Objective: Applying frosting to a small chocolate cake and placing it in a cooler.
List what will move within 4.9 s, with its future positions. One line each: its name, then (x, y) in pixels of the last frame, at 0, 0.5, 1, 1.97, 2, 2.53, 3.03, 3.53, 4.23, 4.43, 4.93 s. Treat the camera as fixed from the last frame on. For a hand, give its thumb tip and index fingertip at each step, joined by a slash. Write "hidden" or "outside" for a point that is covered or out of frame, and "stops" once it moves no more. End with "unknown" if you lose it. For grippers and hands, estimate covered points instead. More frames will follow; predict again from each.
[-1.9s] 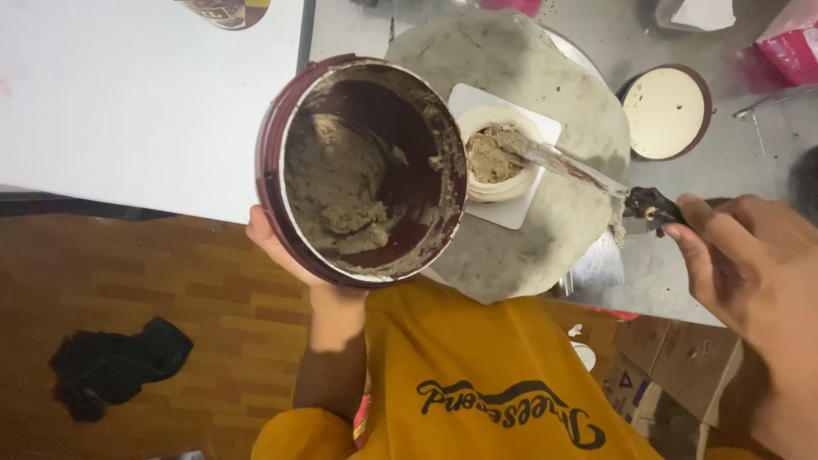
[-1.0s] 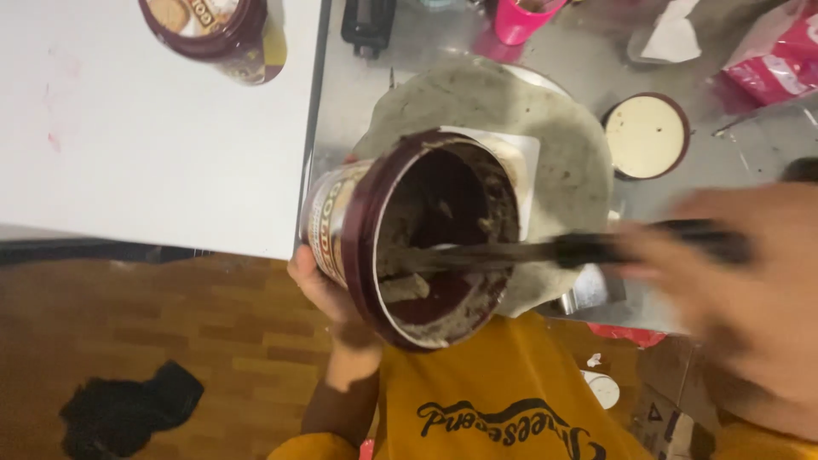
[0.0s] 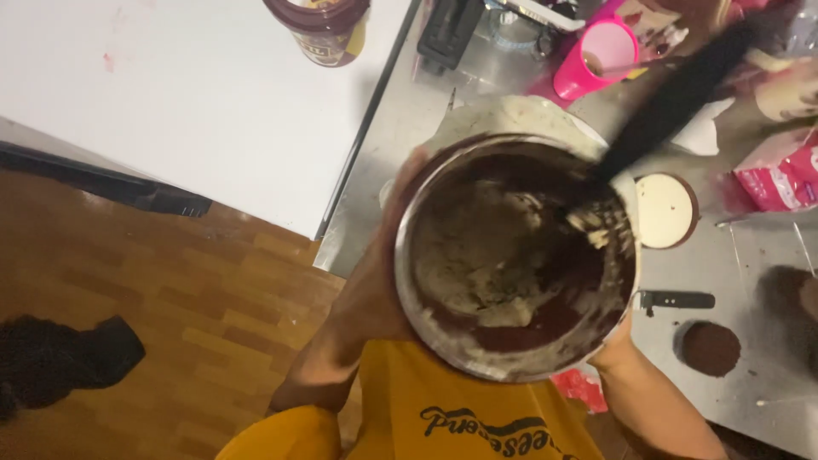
open maroon tub of filling: (515, 256) (391, 241) (317, 161) (329, 147) (326, 147) (339, 154) (320, 144) (278, 97) (272, 110) stops
black-handled filling spatula: (620, 153) (407, 149) (355, 126) (419, 37) (417, 34) (383, 123) (396, 75) (317, 71) (297, 85) stops
round chocolate cake layer: (709, 348) (709, 348) (709, 348) (709, 348) (709, 348) (709, 348) (709, 348) (709, 348) (709, 348) (716, 348) (735, 336)
left hand: (472, 333)/(419, 166) (372, 272)/(304, 184) (353, 226)/(242, 134) (359, 197)/(263, 125) (358, 198)/(260, 126) (359, 204)/(290, 133) (358, 188)/(289, 125) (337, 136)/(241, 127) (427, 245)/(351, 226) (487, 274)/(422, 252) (499, 335)/(456, 325)
right hand: (586, 290)/(584, 247) (529, 106)/(483, 83) (392, 108)/(365, 81) (465, 13)/outside (463, 11)/outside (413, 92)/(435, 101) (454, 33)/(466, 37) (527, 52)/(537, 75) (753, 363)/(815, 340) (694, 375)/(763, 336) (715, 347)/(748, 322)

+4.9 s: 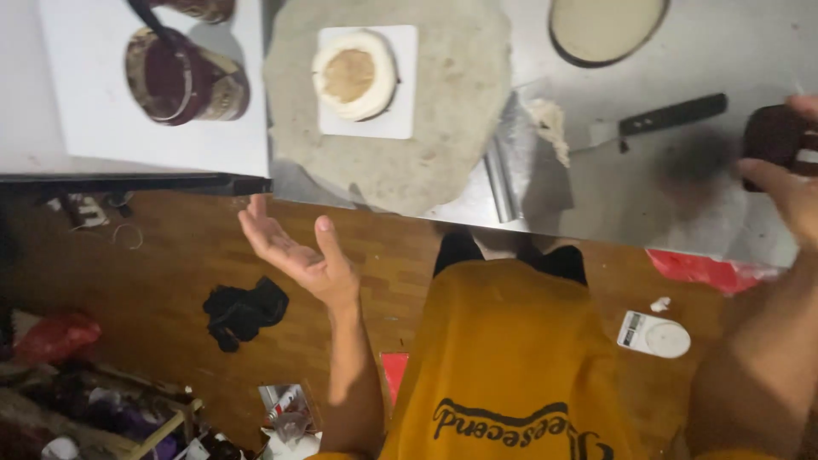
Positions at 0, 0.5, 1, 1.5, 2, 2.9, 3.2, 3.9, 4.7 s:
round chocolate cake layer: (776, 147) (393, 76) (345, 79) (356, 77) (369, 88) (365, 100) (356, 89) (356, 86) (343, 80)
left hand: (322, 216)/(243, 214) (315, 161)/(244, 119) (302, 138)/(236, 95) (297, 105)/(284, 68) (312, 112)/(294, 73) (318, 98)/(313, 67) (311, 92)/(299, 43) (300, 94)/(301, 48) (305, 105)/(296, 55)
right hand: (729, 171)/(774, 121) (374, 127)/(340, 49) (328, 127)/(278, 64) (331, 90)/(329, 21) (352, 88)/(360, 36) (352, 71)/(376, 42) (340, 61)/(367, 35) (371, 82)/(372, 33) (314, 123)/(317, 54)

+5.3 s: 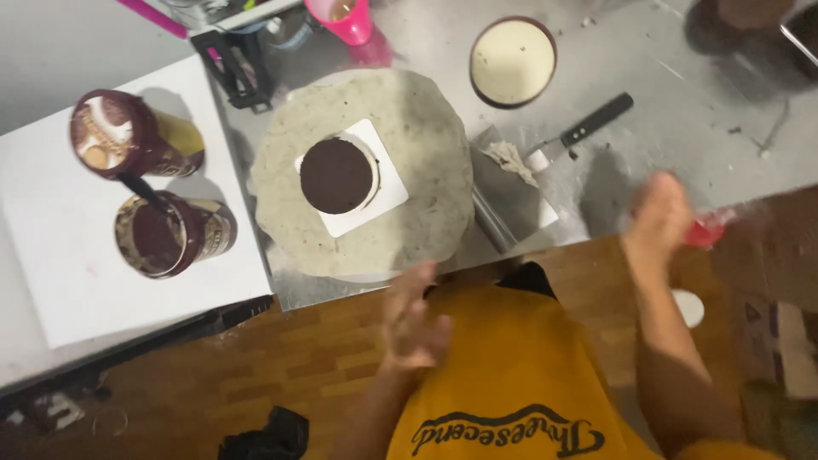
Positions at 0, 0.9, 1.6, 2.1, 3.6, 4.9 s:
metal spoon: hidden hidden outside outside (370, 145) hidden
left hand: (446, 311)/(418, 300) (366, 283)/(325, 277) (302, 236)/(250, 225) (298, 233)/(250, 217) (305, 240)/(259, 226) (359, 283)/(341, 269)
right hand: (663, 183)/(645, 202) (402, 9)/outside outside outside (396, 111)/(396, 131) unknown

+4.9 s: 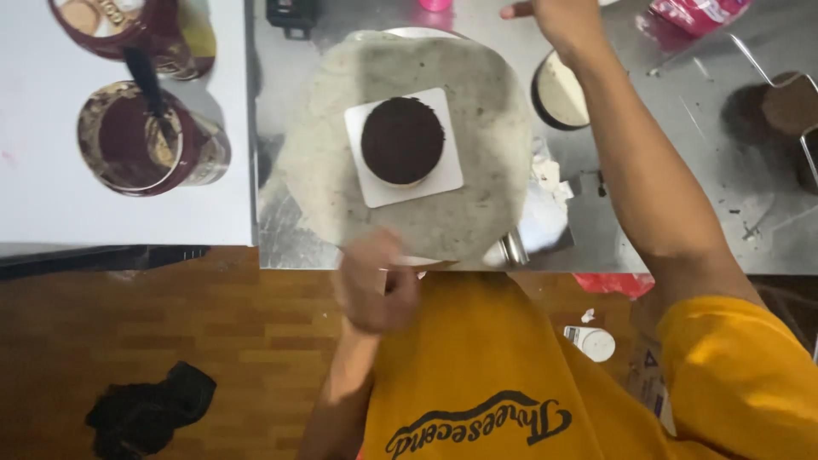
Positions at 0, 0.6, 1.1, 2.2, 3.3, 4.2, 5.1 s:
round turntable with gray-green cover: (405, 147) (405, 147) (405, 147) (405, 147) (401, 161) (410, 163) (409, 166)
steel bench scraper: (537, 220) (536, 211) (598, 246) (313, 263) (360, 267) (348, 258) (348, 263)
black-handled offset spatula: (591, 183) (591, 183) (591, 183) (586, 214) (512, 218) (509, 191) (527, 170)
left hand: (409, 261)/(400, 242) (520, 245)/(499, 241) (579, 245)/(577, 233) (271, 264)/(299, 234) (334, 276)/(336, 249) (305, 267)/(332, 244) (304, 272)/(335, 245)

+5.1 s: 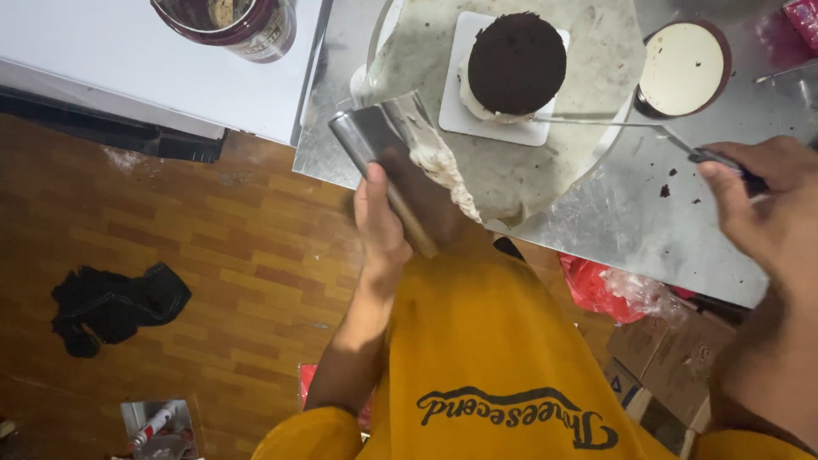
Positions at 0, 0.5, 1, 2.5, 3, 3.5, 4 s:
steel bench scraper: (412, 175) (427, 170) (451, 182) (422, 161) (423, 163) (414, 159) (431, 175)
black-handled offset spatula: (639, 125) (650, 115) (623, 161) (629, 124) (604, 141) (626, 135) (628, 115)
left hand: (367, 168)/(402, 152) (388, 160)/(412, 139) (429, 182)/(420, 153) (383, 155)/(400, 129) (383, 158)/(402, 135) (377, 156)/(403, 142) (392, 167)/(416, 146)
right hand: (698, 162)/(707, 157) (701, 164)/(702, 149) (677, 188)/(695, 165) (676, 162)/(681, 152) (647, 170)/(656, 162) (670, 168)/(684, 144) (685, 153)/(690, 139)

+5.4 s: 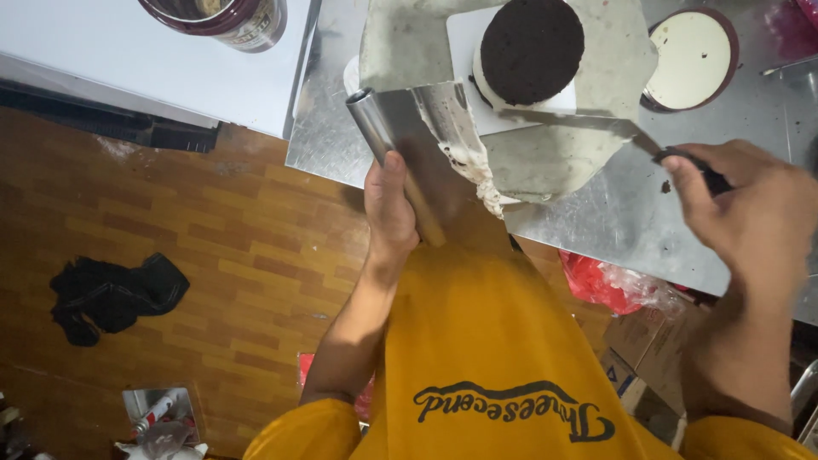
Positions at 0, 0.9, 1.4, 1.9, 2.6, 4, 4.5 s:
steel bench scraper: (429, 167) (423, 156) (434, 163) (454, 180) (427, 150) (427, 160) (432, 169)
black-handled offset spatula: (620, 126) (622, 135) (644, 117) (667, 98) (669, 111) (631, 109) (676, 103)
left hand: (389, 157)/(418, 134) (383, 148)/(410, 125) (394, 155)/(419, 134) (409, 168)/(429, 154) (387, 142)/(417, 124) (384, 152)/(412, 135) (393, 163)/(407, 140)
right hand: (672, 162)/(683, 152) (678, 165)/(685, 157) (707, 157)/(714, 143) (718, 143)/(717, 140) (725, 152)/(732, 142) (685, 151)/(700, 136) (738, 166)/(744, 143)

